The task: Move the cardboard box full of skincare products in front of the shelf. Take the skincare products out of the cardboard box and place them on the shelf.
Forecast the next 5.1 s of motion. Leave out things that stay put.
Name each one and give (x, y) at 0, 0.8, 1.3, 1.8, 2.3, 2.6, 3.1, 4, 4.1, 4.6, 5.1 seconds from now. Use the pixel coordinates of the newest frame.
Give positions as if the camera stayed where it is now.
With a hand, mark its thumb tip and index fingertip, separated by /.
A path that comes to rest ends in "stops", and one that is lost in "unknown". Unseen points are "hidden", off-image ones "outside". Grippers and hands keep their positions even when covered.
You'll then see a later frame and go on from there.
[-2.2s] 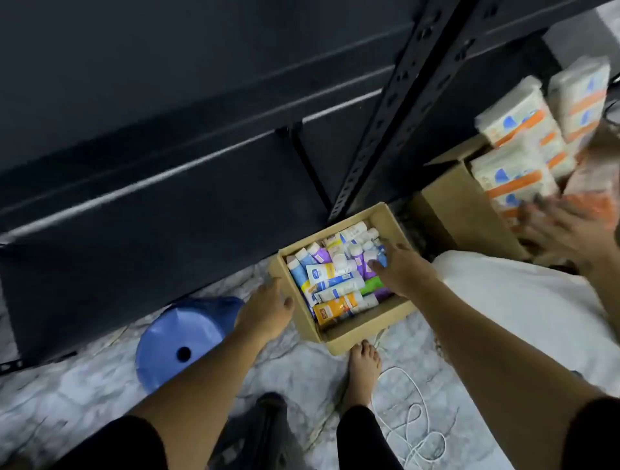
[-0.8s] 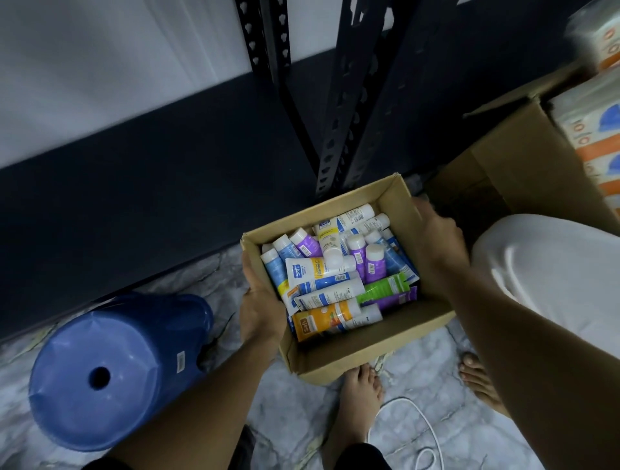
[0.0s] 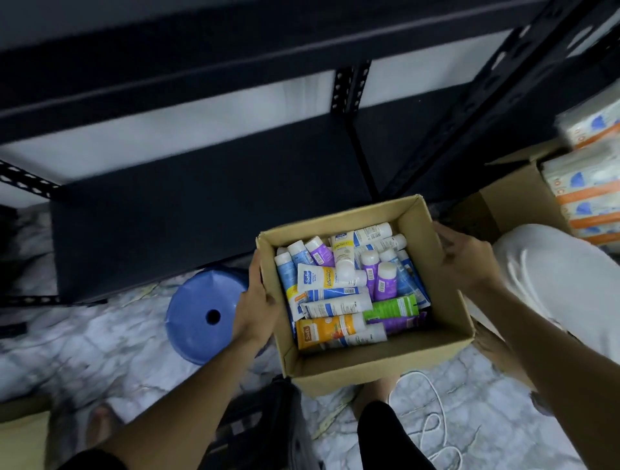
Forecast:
cardboard box of skincare tubes: (360, 294) (184, 345) (157, 358) (167, 369) (171, 378) (172, 375) (166, 384) (153, 370) stops
white Safi tube with orange-yellow band: (327, 277) (327, 277) (327, 277) (327, 277) (327, 277) (327, 277) (327, 277) (188, 314) (189, 315) (187, 315) (163, 315)
white Safi tube with lemon-yellow band: (344, 256) (344, 256) (344, 256) (344, 256) (344, 256) (344, 256) (344, 256) (234, 272) (233, 268) (231, 272) (227, 277)
left hand: (270, 288)/(259, 246) (71, 366)/(35, 319) (49, 379)/(14, 327) (72, 373)/(34, 331) (74, 375)/(45, 333) (76, 366)/(41, 325) (75, 359)/(41, 329) (143, 340)/(132, 325) (146, 340)/(138, 326) (145, 336)/(131, 327) (119, 336)/(105, 325)
right hand: (439, 259)/(430, 223) (287, 287)/(268, 248) (258, 302)/(246, 263) (257, 308)/(246, 273) (261, 315)/(248, 279) (259, 309)/(244, 275) (242, 320)/(229, 294) (152, 318)/(173, 288) (148, 320)/(173, 284) (152, 317)/(178, 295) (163, 327)/(177, 289)

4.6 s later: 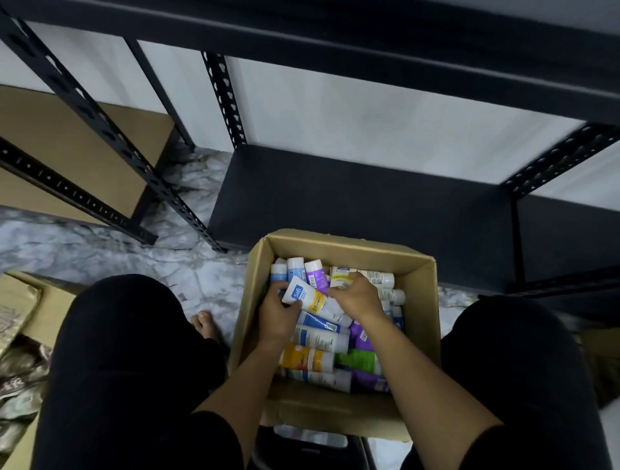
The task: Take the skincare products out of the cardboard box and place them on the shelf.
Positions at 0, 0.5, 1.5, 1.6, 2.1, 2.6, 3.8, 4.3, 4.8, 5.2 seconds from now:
white Safi tube with orange-yellow band: (316, 301) (314, 294) (263, 219) (257, 180) hidden hidden outside outside outside outside
white Safi tube with lemon-yellow band: (340, 281) (347, 290) (401, 204) (419, 165) hidden hidden outside outside stops
left hand: (298, 301)/(293, 288) (298, 291)/(295, 275) (237, 194)/(243, 148) (214, 135)/(219, 57) unknown
right hand: (324, 288)/(342, 281) (343, 304)/(356, 276) (389, 285)/(454, 193) (401, 258)/(492, 137) unknown

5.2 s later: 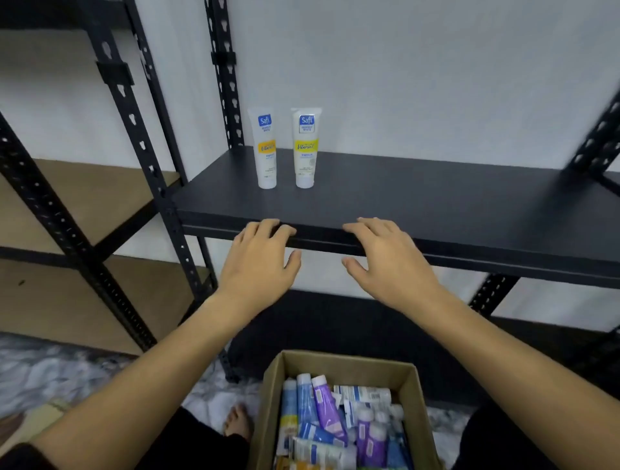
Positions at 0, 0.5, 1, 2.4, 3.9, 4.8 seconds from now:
white tube with blue stripes: (325, 454) (325, 454) (325, 454) (335, 449) (299, 350) (305, 180)
purple tube with white cap: (376, 445) (376, 445) (376, 445) outside (359, 344) (362, 171)
left hand: (296, 247)/(291, 226) (306, 376)/(303, 358) (317, 444)/(317, 420) (317, 442)/(318, 434) (291, 340)/(295, 325) (300, 142)/(307, 120)
right hand: (345, 256)/(345, 223) (361, 398)/(360, 367) (371, 445)/(366, 410) (382, 467)/(387, 455) (361, 375)/(371, 351) (352, 202)/(376, 176)

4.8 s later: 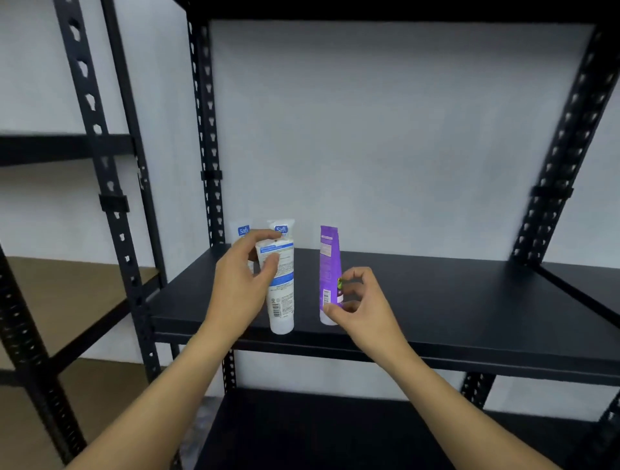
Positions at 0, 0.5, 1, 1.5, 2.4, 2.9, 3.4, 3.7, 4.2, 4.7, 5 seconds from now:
white tube with blue stripes: (278, 285) (259, 258) (260, 256) (267, 265) stops
purple tube with white cap: (329, 274) (309, 259) (307, 262) stops
left hand: (272, 255)/(278, 238) (257, 227)/(260, 209) (256, 226)/(258, 210) (265, 240)/(267, 228) (264, 280)/(247, 255) (268, 360)/(256, 316) outside outside outside outside outside
right hand: (321, 305)/(341, 281) (302, 283)/(317, 264) (297, 287)/(314, 272) (298, 287)/(311, 267) (308, 303)/(323, 290) (324, 370)/(333, 326) outside outside outside outside outside

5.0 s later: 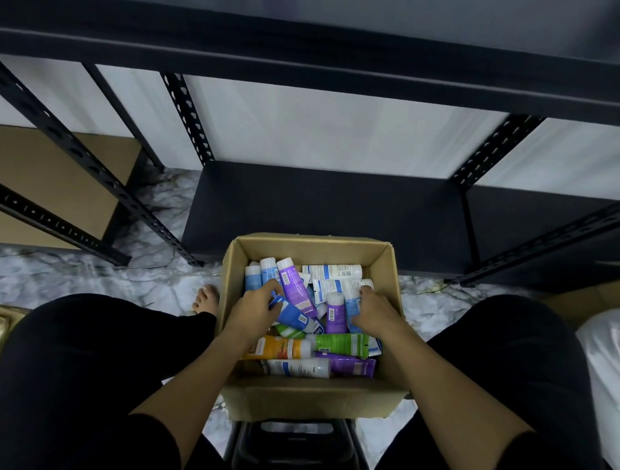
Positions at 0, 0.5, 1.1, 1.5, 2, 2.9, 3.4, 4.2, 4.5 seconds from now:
dark blue tube with white cap: (294, 315) (291, 308) (289, 301) (285, 292) (268, 234) outside outside outside outside
light blue tube with white cap: (353, 308) (349, 310) (332, 291) (335, 288) (337, 230) outside outside outside outside
left hand: (281, 303)/(281, 295) (278, 297)/(283, 289) (282, 295)/(288, 283) (278, 284)/(286, 273) (254, 220)/(270, 201) unknown
right hand: (353, 317)/(361, 294) (355, 324)/(357, 310) (342, 308)/(342, 290) (338, 289)/(338, 274) (345, 230)/(352, 194) outside outside outside outside

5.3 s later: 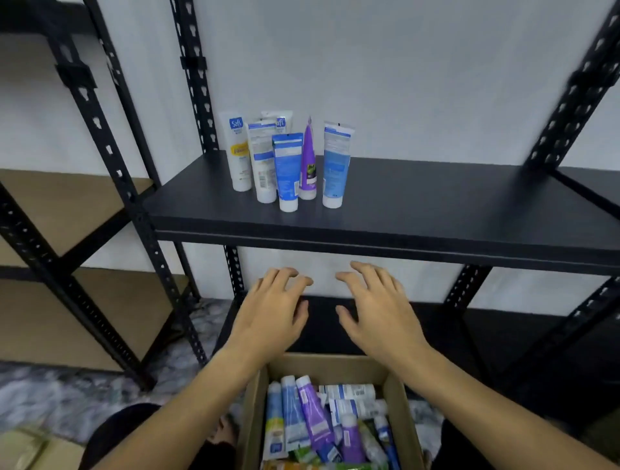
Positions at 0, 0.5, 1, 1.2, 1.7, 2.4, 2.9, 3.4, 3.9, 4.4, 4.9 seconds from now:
orange tube with white cap: outside outside outside outside outside (301, 441) (301, 434) (302, 423) (297, 343) (317, 192) (352, 138)
green tube with white cap: outside outside outside outside outside outside outside (345, 415) (355, 323) (388, 175) (405, 161)
left hand: (304, 302)/(309, 282) (293, 408)/(298, 390) (291, 464)/(299, 445) (291, 469)/(299, 452) outside/(292, 465) (301, 434)/(303, 424) (295, 422)/(303, 412) (300, 419)/(305, 401) (296, 324)/(302, 304) (313, 159)/(322, 144) (350, 101)/(354, 88)
right hand: (337, 306)/(336, 273) (341, 424)/(338, 393) (365, 460)/(361, 450) (370, 459)/(365, 449) (374, 461)/(370, 439) (380, 465)/(374, 460) (357, 464)/(357, 460) (346, 410)/(345, 401) (357, 318)/(360, 290) (392, 163)/(395, 128) (405, 147)/(408, 122)

